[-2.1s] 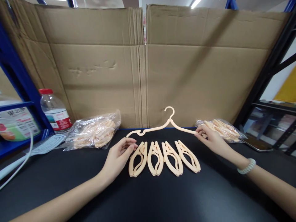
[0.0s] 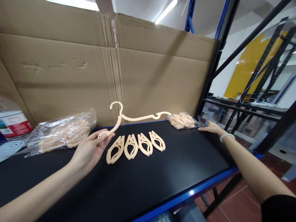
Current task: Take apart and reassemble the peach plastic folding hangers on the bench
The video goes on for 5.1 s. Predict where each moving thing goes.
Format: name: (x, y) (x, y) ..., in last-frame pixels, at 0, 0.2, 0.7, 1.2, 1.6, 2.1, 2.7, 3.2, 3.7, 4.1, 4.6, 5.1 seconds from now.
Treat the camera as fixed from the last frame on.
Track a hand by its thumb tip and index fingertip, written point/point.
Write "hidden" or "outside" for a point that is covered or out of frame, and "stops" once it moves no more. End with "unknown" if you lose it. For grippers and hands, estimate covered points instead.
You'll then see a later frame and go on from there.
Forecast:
peach folding hanger: (122, 117) (117, 117) (106, 123) (113, 143) (111, 148) (111, 148) (111, 148) (111, 144) (113, 138) (121, 131) (127, 142) (125, 142)
black smartphone: (202, 125) (203, 125) (200, 217) outside outside outside (209, 209) (211, 175) (211, 153) (212, 140) stops
left hand: (106, 135)/(109, 130) (100, 139)/(102, 134) (90, 144)/(90, 140) (96, 154)/(92, 145) outside/(149, 167) outside/(167, 186) outside/(166, 163) (104, 154)/(103, 149) (101, 145)/(101, 147) (108, 139)/(109, 139) (111, 146)/(115, 146) (110, 146)/(113, 141)

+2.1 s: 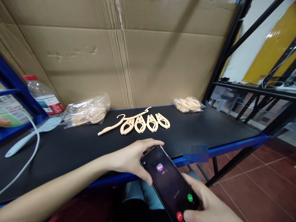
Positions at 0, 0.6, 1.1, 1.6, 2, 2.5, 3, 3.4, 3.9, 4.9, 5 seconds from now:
peach folding hanger: (124, 120) (124, 120) (122, 119) (123, 115) (130, 108) (135, 116) (134, 115) (134, 119) (134, 123) stops
black smartphone: (169, 184) (201, 169) (207, 147) (212, 131) (215, 121) stops
left hand: (155, 190)/(167, 146) (162, 170)/(166, 131) (118, 127)/(117, 124) (115, 121)/(115, 122) (120, 115)/(121, 115) (123, 120)/(126, 120) (122, 119)/(124, 116) (123, 118)/(117, 109) (132, 127)/(131, 119) (133, 127)/(134, 126) (134, 127)/(135, 127)
right hand: (181, 217)/(167, 178) (209, 148)/(194, 154) unknown

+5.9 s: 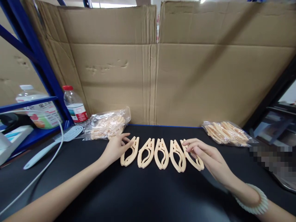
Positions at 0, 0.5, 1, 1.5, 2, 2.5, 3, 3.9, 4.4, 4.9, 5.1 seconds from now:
peach folding hanger: (129, 153) (131, 148) (139, 133) stops
peach folding hanger: (146, 154) (147, 152) (150, 134) stops
peach folding hanger: (177, 156) (177, 155) (174, 136) stops
peach folding hanger: (193, 156) (192, 153) (187, 138) (188, 137) (188, 137) (188, 137) (188, 137) (194, 138) (208, 162) outside (195, 216)
clear plastic bag: (109, 120) (109, 120) (109, 120) (108, 121) (152, 136) (173, 171) (170, 171) (169, 170) (169, 168) (172, 171) (170, 168)
left hand: (135, 140)/(133, 135) (152, 177)/(153, 153) (162, 151)/(159, 137) (133, 128)/(134, 120) (143, 155)/(155, 159) (168, 168)/(170, 151) (170, 195)/(172, 159) (164, 189)/(169, 195) (171, 194)/(178, 197) (169, 192)/(182, 187) (169, 195)/(184, 184)
right hand: (194, 147)/(187, 154) (181, 188)/(171, 157) (169, 154)/(166, 139) (181, 145)/(176, 140) (198, 131)/(192, 132) (175, 160)/(166, 144) (174, 184)/(167, 153) (207, 141)/(200, 142) (224, 164)/(218, 157) outside outside

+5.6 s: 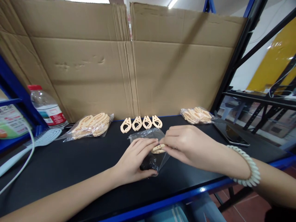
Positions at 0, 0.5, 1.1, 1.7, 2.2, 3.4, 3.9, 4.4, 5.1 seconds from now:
peach folding hanger: (147, 123) (147, 123) (147, 123) (147, 123) (147, 123) (147, 123) (147, 123) (147, 123) (157, 122)
peach folding hanger: (157, 122) (157, 122) (157, 122) (157, 122) (161, 122) (145, 146) (145, 149) stops
peach folding hanger: (159, 149) (169, 125) (162, 139) (160, 142) stops
clear plastic bag: (150, 150) (157, 154) (151, 152) (158, 156) (158, 155) (153, 155) (158, 156) stops
left hand: (158, 172)/(160, 144) (159, 178)/(161, 144) (159, 179)/(161, 147) (152, 161)/(164, 155) (141, 166)/(150, 166) (140, 165)/(152, 158) (140, 170)/(154, 165) (140, 167)/(151, 164) (141, 165)/(152, 163)
right hand: (164, 149)/(166, 151) (184, 120)/(179, 121) (154, 161)/(157, 160) (164, 119)/(153, 117) (169, 122)/(161, 119) (156, 166)/(150, 163) (187, 168)/(185, 172) (154, 119)/(143, 118) (164, 125)/(165, 125)

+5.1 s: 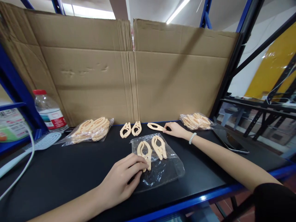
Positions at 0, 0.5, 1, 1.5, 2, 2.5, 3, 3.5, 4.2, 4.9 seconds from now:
peach folding hanger: (125, 130) (125, 130) (125, 130) (125, 130) (125, 130) (125, 130) (125, 130) (125, 130) (125, 132) (146, 127)
peach folding hanger: (136, 129) (136, 129) (136, 129) (136, 129) (137, 130) (143, 129) (173, 145) (148, 155) (145, 148) (145, 148)
peach folding hanger: (157, 127) (168, 129) (183, 173) (158, 145) stops
left hand: (140, 171)/(151, 170) (140, 171)/(151, 169) (143, 170)/(150, 166) (141, 170)/(150, 163) (140, 170)/(149, 168) (139, 170)/(148, 169) (140, 169)/(149, 169) (139, 169)/(148, 168) (138, 169)/(146, 172) (138, 168)/(149, 170)
right hand: (164, 131)/(165, 130) (175, 129)/(175, 129) (203, 179)/(202, 179) (163, 158)/(162, 158) (147, 128)/(136, 126) (151, 129)/(146, 129) (183, 143)/(180, 140) (155, 170)/(152, 170) (137, 127)/(124, 127) (153, 125)/(148, 124)

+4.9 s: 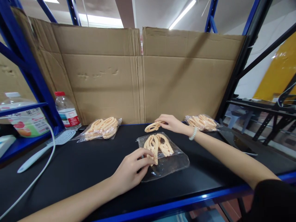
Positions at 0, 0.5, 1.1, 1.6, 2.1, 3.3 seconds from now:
peach folding hanger: (154, 126) (173, 159) (161, 138) (162, 142) (162, 143) (160, 142)
peach folding hanger: (152, 146) (152, 146) (148, 143) (148, 146) stops
peach folding hanger: (164, 144) (164, 144) (161, 138) (163, 143) stops
peach folding hanger: (165, 147) (165, 147) (161, 141) (163, 145) stops
clear plastic bag: (163, 157) (161, 156) (160, 146) (156, 147) stops
left hand: (148, 163)/(157, 165) (147, 160)/(157, 155) (143, 166)/(154, 161) (142, 156)/(141, 160) (139, 156)/(139, 153) (141, 160)/(140, 165)
right hand: (160, 124)/(155, 124) (184, 171)/(176, 170) (186, 153)/(173, 149) (175, 146)/(176, 149) (172, 146)/(175, 147) (173, 152)/(169, 150)

